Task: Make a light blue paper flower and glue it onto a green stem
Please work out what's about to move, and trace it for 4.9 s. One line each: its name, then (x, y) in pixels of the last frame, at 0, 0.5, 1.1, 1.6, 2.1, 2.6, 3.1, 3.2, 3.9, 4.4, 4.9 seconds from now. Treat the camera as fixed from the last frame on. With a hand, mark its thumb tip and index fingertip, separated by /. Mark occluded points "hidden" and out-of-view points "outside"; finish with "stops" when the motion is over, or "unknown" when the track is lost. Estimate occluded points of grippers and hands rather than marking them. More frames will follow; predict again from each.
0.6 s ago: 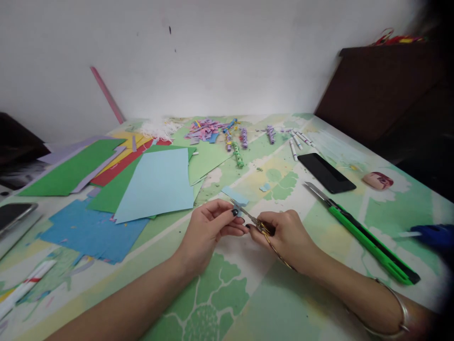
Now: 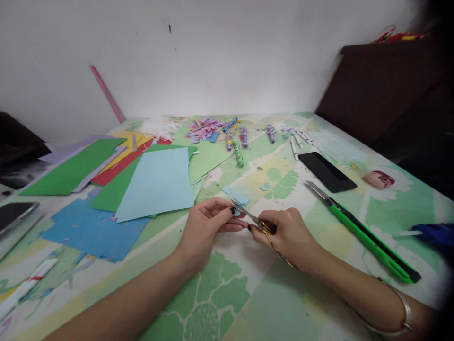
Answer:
gold-handled scissors: (262, 225) (263, 224) (263, 223) (264, 221) (264, 221) (265, 221) (266, 221) (266, 221) (270, 219) (263, 232) (269, 240)
small light blue paper cutout: (237, 213) (235, 212) (234, 211) (233, 209) (233, 208) (233, 207) (233, 207) (233, 207) (231, 204) (242, 218) (250, 225)
left hand: (236, 208)/(235, 208) (235, 206)/(234, 207) (235, 205)/(234, 207) (234, 206)/(227, 201) (233, 206)/(226, 201) (232, 205)/(226, 202) (231, 205)/(225, 202) (232, 205)/(225, 203) (229, 201)/(223, 199) (241, 214)/(232, 210) (249, 221)/(238, 217)
right hand: (256, 229)/(273, 239) (256, 227)/(272, 238) (258, 226)/(273, 238) (258, 224)/(273, 235) (259, 224)/(272, 235) (260, 224)/(274, 232) (262, 224)/(273, 231) (262, 223)/(273, 230) (269, 221)/(277, 228) (264, 221)/(254, 221) (256, 227)/(247, 223)

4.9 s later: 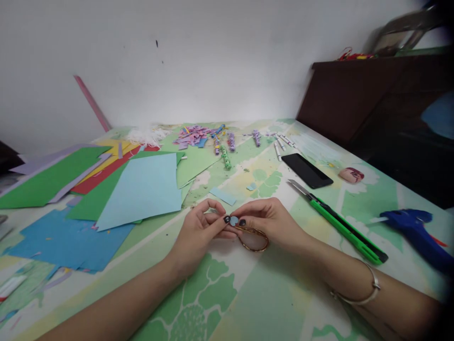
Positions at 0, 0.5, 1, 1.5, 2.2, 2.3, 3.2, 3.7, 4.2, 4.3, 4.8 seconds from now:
small light blue paper cutout: (234, 221) (234, 221) (236, 218) (243, 208) (269, 190) (261, 183) stops
light blue paper strip: (223, 196) (223, 196) (223, 196) (223, 196) (223, 196) (223, 196) (229, 199) (236, 204) (236, 197) (237, 197) (238, 200)
left hand: (232, 217)/(223, 214) (236, 219)/(226, 219) (234, 218)/(226, 212) (234, 214)/(229, 213) (229, 213)/(228, 213) (226, 213)/(228, 212) (226, 199)/(228, 200) (230, 207)/(239, 203) (235, 214)/(238, 205) (236, 214)/(239, 208) (236, 212)/(234, 210)
right hand: (239, 222)/(231, 218) (235, 222)/(230, 222) (241, 222)/(233, 221) (245, 214)/(244, 213) (266, 189)/(260, 189) (269, 186)/(264, 187) (253, 227)/(255, 226) (245, 211)/(245, 199) (244, 211)/(244, 210) (243, 214)/(245, 212) (242, 217)/(247, 216)

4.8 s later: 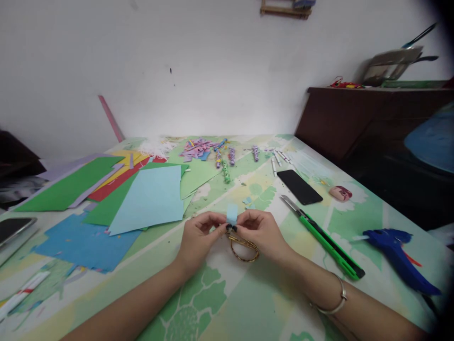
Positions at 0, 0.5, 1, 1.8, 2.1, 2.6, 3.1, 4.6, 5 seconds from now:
gold-handled scissors: (240, 242) (240, 242) (240, 242) (240, 242) (240, 242) (240, 242) (240, 242) (245, 217) (243, 224)
light blue paper strip: (232, 214) (231, 215) (232, 214) (230, 216) (232, 218) (232, 220) (231, 220) (219, 199) (222, 205)
left hand: (229, 225)/(228, 223) (229, 225)/(223, 223) (231, 224)/(224, 218) (230, 230)/(226, 225) (228, 231)/(223, 224) (225, 231)/(216, 225) (230, 229)/(221, 224) (216, 208)/(215, 216) (223, 215)/(221, 222)
right hand: (234, 229)/(238, 229) (233, 226)/(242, 223) (232, 227)/(236, 223) (234, 230)/(232, 227) (234, 231)/(235, 233) (239, 234)/(241, 241) (236, 232)/(235, 238) (236, 228)/(250, 237) (232, 236)/(253, 240)

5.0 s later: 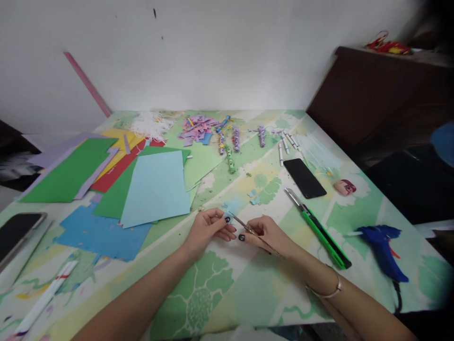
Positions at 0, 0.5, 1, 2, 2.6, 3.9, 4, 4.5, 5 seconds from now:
gold-handled scissors: (251, 231) (250, 233) (250, 234) (250, 234) (252, 226) (247, 224) (246, 230) (241, 230) (254, 221)
small folded light blue paper square: hidden hidden hidden hidden (225, 220) (228, 223) (231, 224) (232, 226) (239, 224)
left hand: (231, 217)/(229, 222) (232, 218)/(231, 224) (233, 220)/(231, 225) (233, 220)/(231, 226) (231, 221)/(223, 225) (224, 241)/(234, 213) (224, 244)/(236, 212) (220, 247)/(237, 205) (240, 230)/(241, 225)
right hand: (240, 238)/(259, 240) (238, 238)/(257, 241) (238, 239)/(256, 243) (238, 238)/(258, 241) (241, 228)/(259, 235) (240, 230)/(237, 224) (238, 234)/(234, 225) (242, 233)/(233, 224) (242, 223)/(243, 225)

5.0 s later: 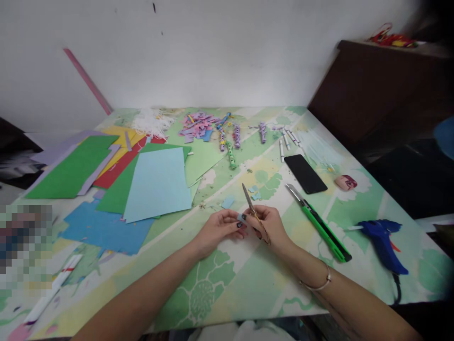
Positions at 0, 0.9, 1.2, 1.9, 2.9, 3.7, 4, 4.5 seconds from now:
gold-handled scissors: (255, 215) (250, 219) (246, 222) (245, 221) (245, 223) (246, 223) (246, 223) (250, 219)
small folded light blue paper square: (240, 219) (235, 214) (232, 212) stops
left hand: (241, 224)/(242, 219) (237, 215)/(235, 218) (234, 213)/(233, 215) (235, 214)/(234, 215) (233, 214)/(231, 216) (231, 212)/(229, 214) stops
right hand: (243, 217)/(244, 219) (244, 224)/(248, 226) (243, 228)/(247, 230) (243, 228)/(247, 230) (244, 226)/(249, 231) (245, 227)/(251, 232) (245, 227)/(251, 233) (246, 220)/(253, 229)

